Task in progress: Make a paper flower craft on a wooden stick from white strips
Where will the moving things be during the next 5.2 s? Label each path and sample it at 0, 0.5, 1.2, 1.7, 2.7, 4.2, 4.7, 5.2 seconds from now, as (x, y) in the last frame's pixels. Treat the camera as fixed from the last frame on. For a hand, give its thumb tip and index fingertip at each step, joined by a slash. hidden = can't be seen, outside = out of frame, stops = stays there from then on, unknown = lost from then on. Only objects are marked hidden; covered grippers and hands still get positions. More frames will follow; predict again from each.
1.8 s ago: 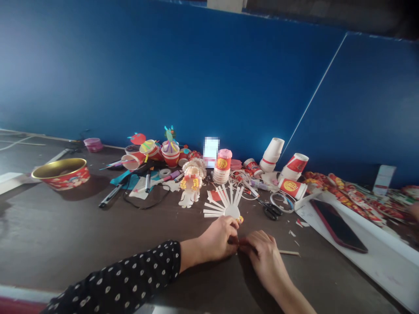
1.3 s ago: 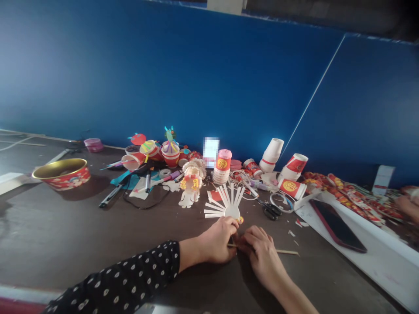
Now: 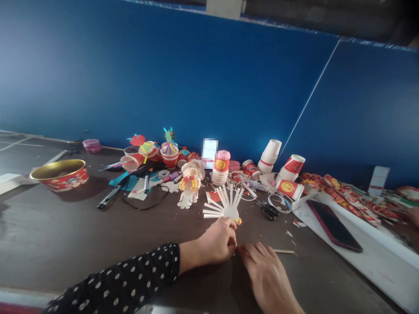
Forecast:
thin wooden stick: (280, 251) (276, 247) (277, 247) (278, 248) (280, 253) (279, 253) (281, 250) (288, 250)
left hand: (235, 248)/(235, 253) (233, 250)/(235, 250) (234, 248)/(235, 250) (227, 240)/(237, 246) (233, 250)/(234, 252) (235, 253)/(233, 249) (231, 247)/(231, 249) (234, 248)/(234, 249)
right hand: (247, 258)/(237, 256) (246, 256)/(235, 252) (245, 250)/(234, 247) (242, 246)/(236, 251) (243, 248)/(237, 255) (245, 241)/(239, 251) (247, 238)/(238, 246) (247, 239)/(239, 242)

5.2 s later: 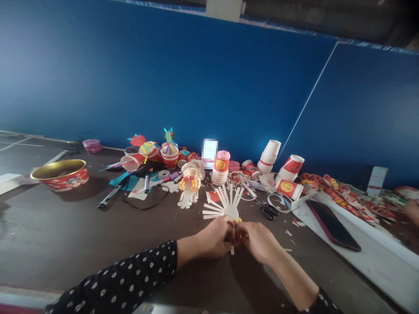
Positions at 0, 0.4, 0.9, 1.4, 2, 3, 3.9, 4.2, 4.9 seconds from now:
thin wooden stick: (287, 249) (283, 251) (276, 249) (274, 248) (273, 245) (274, 243) (274, 241) stops
left hand: (234, 247)/(233, 248) (232, 247)/(233, 251) (230, 245)/(234, 245) (221, 236)/(234, 236) (222, 232)/(234, 233) (231, 238)/(234, 242) (221, 231)/(232, 228) (226, 230)/(231, 229) (230, 232)/(234, 236)
right hand: (246, 238)/(239, 242) (247, 243)/(240, 249) (243, 253)/(235, 254) (241, 249)/(235, 248) (241, 245)/(234, 240) (246, 255)/(233, 242) (242, 244)/(233, 237) (241, 240)/(233, 237) (247, 247)/(232, 234)

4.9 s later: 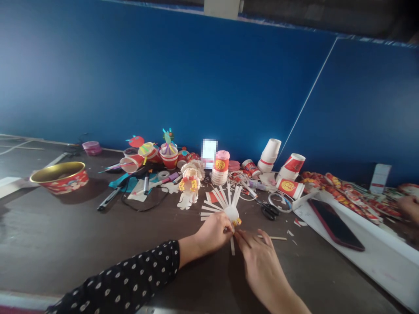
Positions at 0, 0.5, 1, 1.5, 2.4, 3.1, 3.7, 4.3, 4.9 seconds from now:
thin wooden stick: (274, 238) (273, 235) (271, 235) (270, 231) (268, 232) (266, 232) (265, 230) (253, 229) (278, 234)
left hand: (231, 232)/(234, 237) (227, 230)/(232, 231) (230, 229)/(233, 235) (230, 227)/(230, 229) (225, 225)/(230, 227) (232, 228)/(231, 229) (229, 224)/(231, 228) stops
right hand: (248, 247)/(233, 234) (244, 244)/(232, 232) (241, 239)/(232, 229) (243, 241)/(230, 231) (240, 239)/(231, 226) (243, 238)/(231, 228) (248, 239)/(233, 227) (261, 229)/(256, 232) (236, 223)/(230, 224)

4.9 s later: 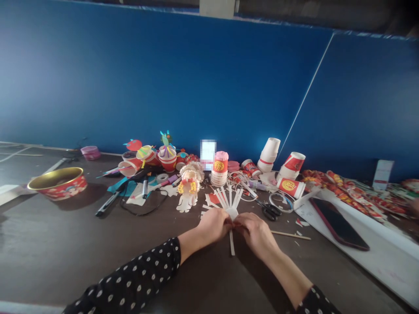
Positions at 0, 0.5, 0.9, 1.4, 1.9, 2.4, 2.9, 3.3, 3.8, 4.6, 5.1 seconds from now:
thin wooden stick: (279, 233) (279, 233) (279, 233) (279, 233) (279, 233) (290, 240) (283, 239) (279, 236) (280, 240) (276, 235) (278, 241)
left hand: (232, 226)/(230, 228) (231, 225)/(229, 227) (226, 233)/(228, 233) (229, 236)/(226, 242) (228, 237)/(232, 240) (233, 244)/(231, 239) (237, 249)/(232, 239) (236, 243)/(232, 243) (233, 237)/(232, 240) (233, 242)/(231, 242) (229, 243)/(230, 245)
right hand: (238, 224)/(232, 226) (235, 225)/(229, 227) (237, 224)/(233, 229) (235, 223)/(233, 229) (252, 217)/(247, 212) (253, 226)/(252, 233) (242, 236)/(242, 243) (241, 238)/(241, 245) (238, 239)/(239, 243) (239, 240)/(238, 243) (242, 243)/(239, 246)

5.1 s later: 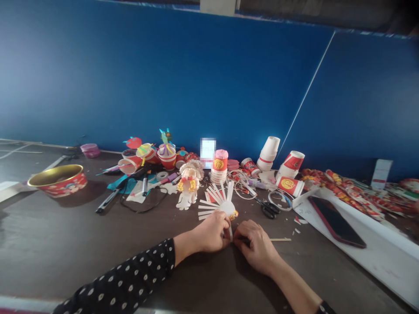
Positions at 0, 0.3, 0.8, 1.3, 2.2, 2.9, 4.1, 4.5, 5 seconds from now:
thin wooden stick: (275, 239) (275, 240) (274, 239) (269, 231) (274, 237) (274, 239) stops

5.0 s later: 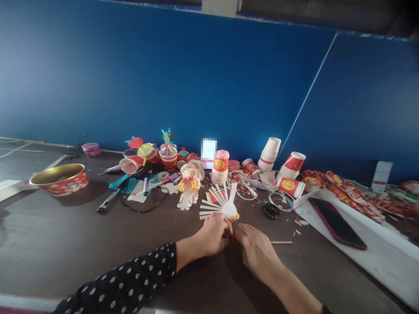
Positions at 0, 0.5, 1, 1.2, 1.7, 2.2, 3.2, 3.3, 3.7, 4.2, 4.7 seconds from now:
thin wooden stick: (276, 242) (275, 242) (273, 239) (272, 240) (272, 237) (272, 235) (270, 234) stops
left hand: (230, 244)/(230, 244) (229, 240)/(231, 243) (227, 238)/(230, 241) (226, 236)/(230, 237) (219, 230)/(230, 227) (228, 231)/(233, 234) (225, 235)/(231, 230) (220, 232)/(230, 227) (218, 228)/(230, 224) (220, 228)/(232, 223) (229, 230)/(233, 230)
right hand: (244, 239)/(235, 243) (243, 242)/(235, 247) (242, 246)/(233, 246) (242, 244)/(233, 243) (241, 243)/(232, 237) (239, 237)/(233, 235) (242, 247)/(232, 237) (242, 246)/(233, 235) (242, 243)/(232, 232) stops

